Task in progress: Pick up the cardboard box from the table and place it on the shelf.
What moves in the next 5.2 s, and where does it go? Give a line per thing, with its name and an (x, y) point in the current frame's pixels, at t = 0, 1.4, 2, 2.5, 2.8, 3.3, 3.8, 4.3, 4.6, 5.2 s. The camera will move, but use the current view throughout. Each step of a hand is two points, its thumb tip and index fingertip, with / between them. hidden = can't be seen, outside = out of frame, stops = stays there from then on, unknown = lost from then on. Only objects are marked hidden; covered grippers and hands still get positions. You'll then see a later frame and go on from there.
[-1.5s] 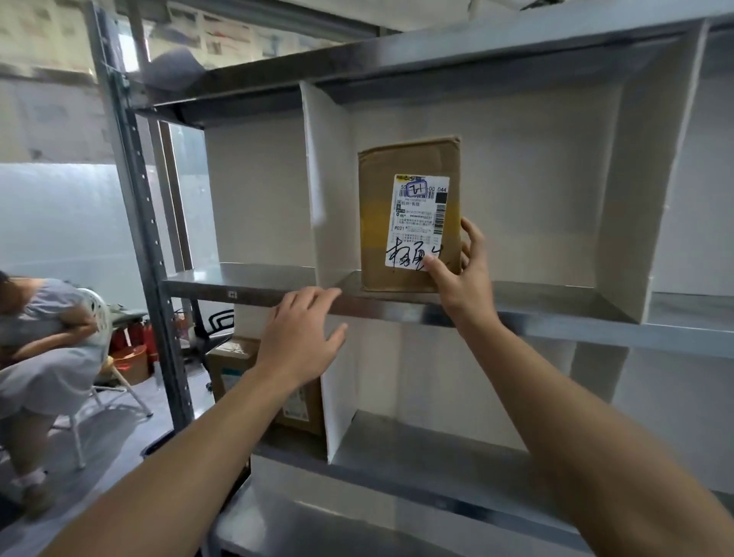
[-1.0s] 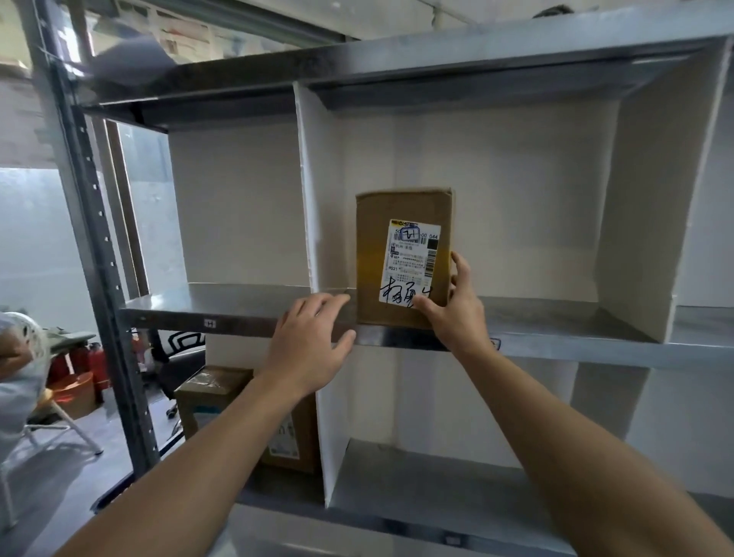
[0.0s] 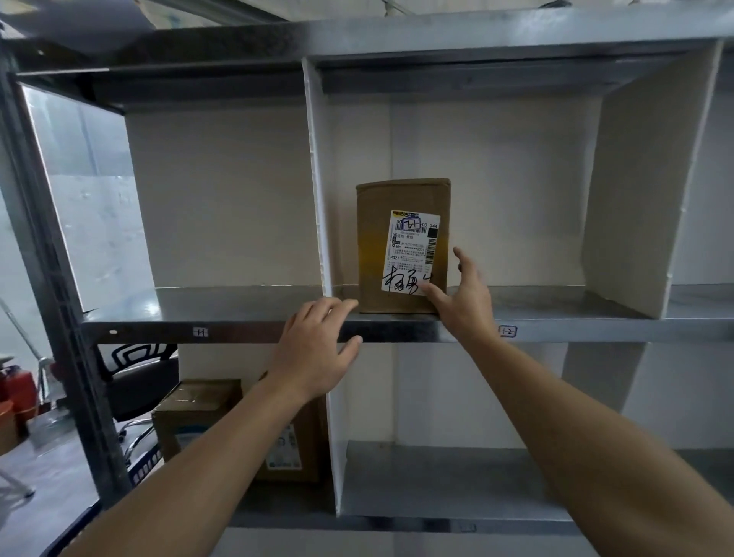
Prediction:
left hand: (359, 332)/(354, 297) outside outside outside outside outside outside outside outside outside

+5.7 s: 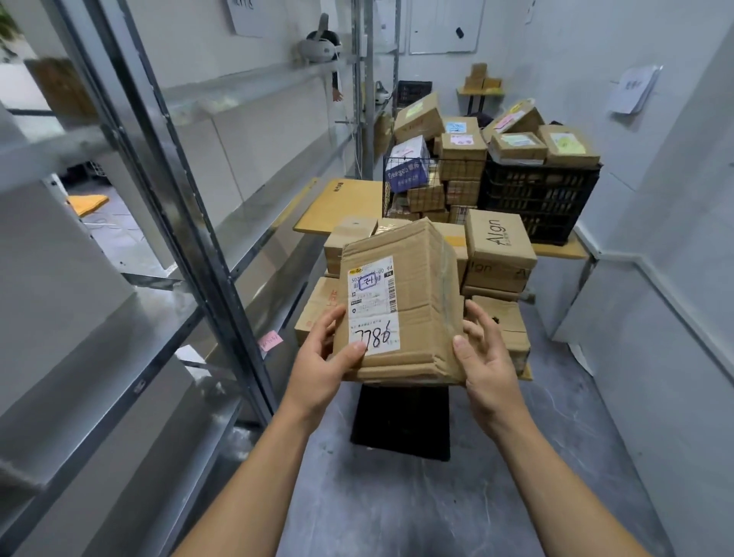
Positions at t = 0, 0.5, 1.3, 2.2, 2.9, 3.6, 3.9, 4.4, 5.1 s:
cardboard box with label marked 7786: (399, 303) (382, 320) (214, 371) hidden hidden hidden hidden hidden hidden
left hand: (367, 346)/(350, 307) (365, 373)/(330, 322) (144, 506)/(102, 459) unknown
right hand: (451, 335)/(461, 304) (416, 366)/(433, 315) (252, 420)/(283, 348) unknown

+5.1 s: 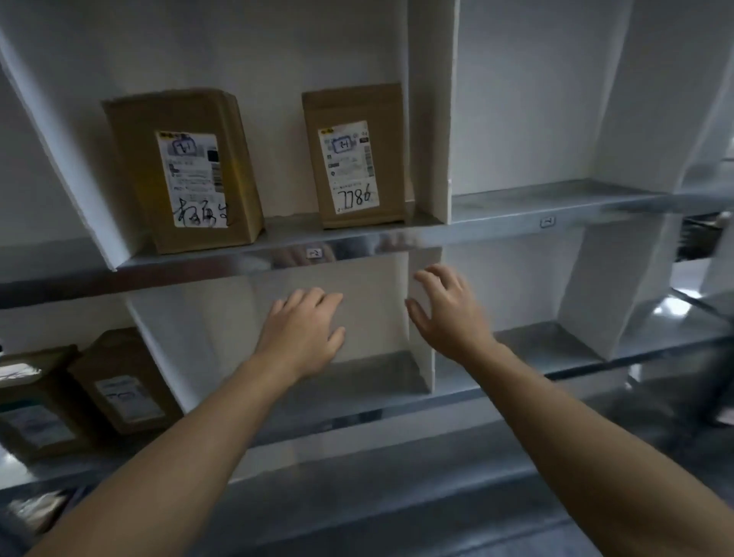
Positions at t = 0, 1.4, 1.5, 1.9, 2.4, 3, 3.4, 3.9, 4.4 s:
left hand: (344, 322)/(339, 288) outside outside outside outside outside outside outside outside
right hand: (405, 300)/(414, 274) outside outside outside outside outside unknown

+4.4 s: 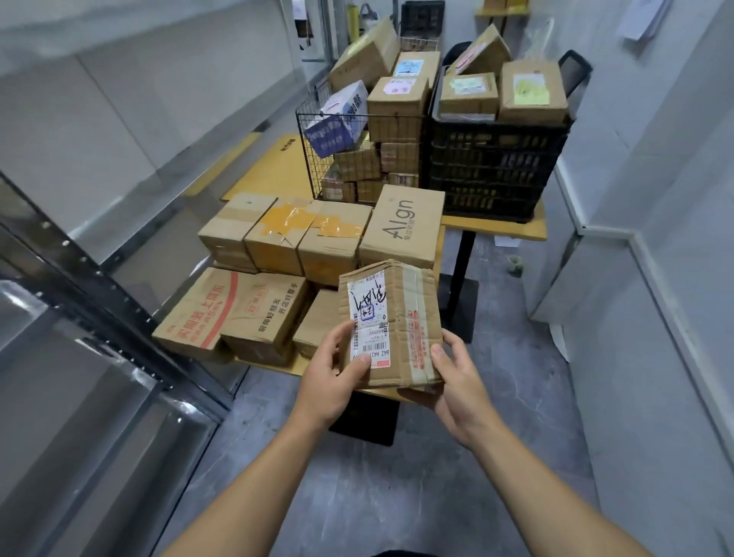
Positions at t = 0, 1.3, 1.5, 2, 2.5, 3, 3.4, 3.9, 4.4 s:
small cardboard box with a hole and handwritten label: (391, 325) outside outside outside outside outside outside outside outside
left hand: (370, 355)/(355, 320) outside outside unknown
right hand: (431, 346)/(426, 330) outside outside outside unknown

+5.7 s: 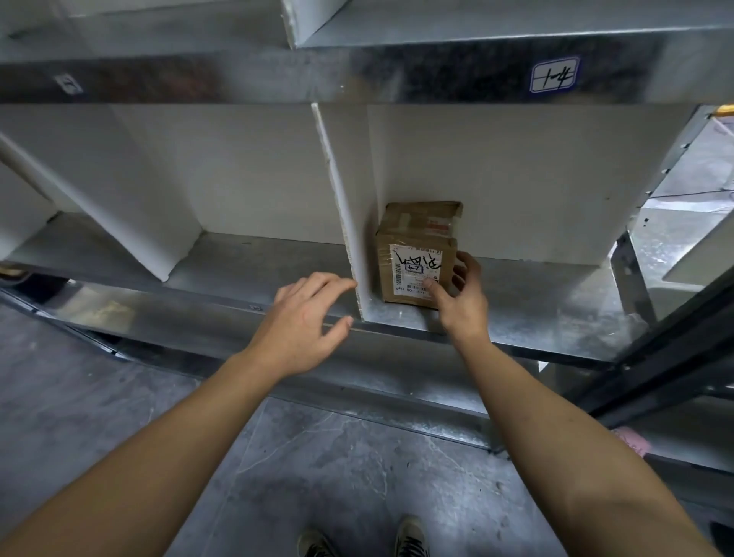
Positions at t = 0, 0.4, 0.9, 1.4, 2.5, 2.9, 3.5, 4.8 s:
left hand: (348, 317)/(352, 284) (362, 327)/(371, 291) (422, 402)/(444, 361) outside outside outside unknown
right hand: (423, 280)/(452, 255) (455, 320)/(489, 288) (500, 472)/(538, 441) outside outside outside unknown

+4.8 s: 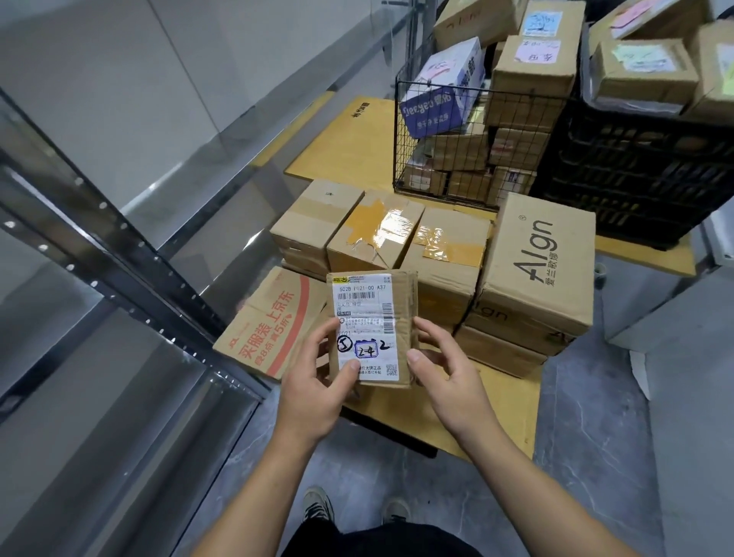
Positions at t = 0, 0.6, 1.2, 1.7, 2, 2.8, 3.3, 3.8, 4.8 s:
small plain cardboard box with label marked 2-4: (372, 327) (198, 333) (9, 357) outside outside outside outside outside hidden
left hand: (357, 360)/(340, 318) (185, 379)/(153, 339) outside outside outside outside outside outside (309, 356)/(315, 330)
right hand: (407, 352)/(411, 318) (218, 361)/(227, 315) (38, 378)/(40, 331) outside outside (1, 321)/outside (12, 317)/(16, 281) (66, 355)/(84, 330) (349, 360)/(367, 338)

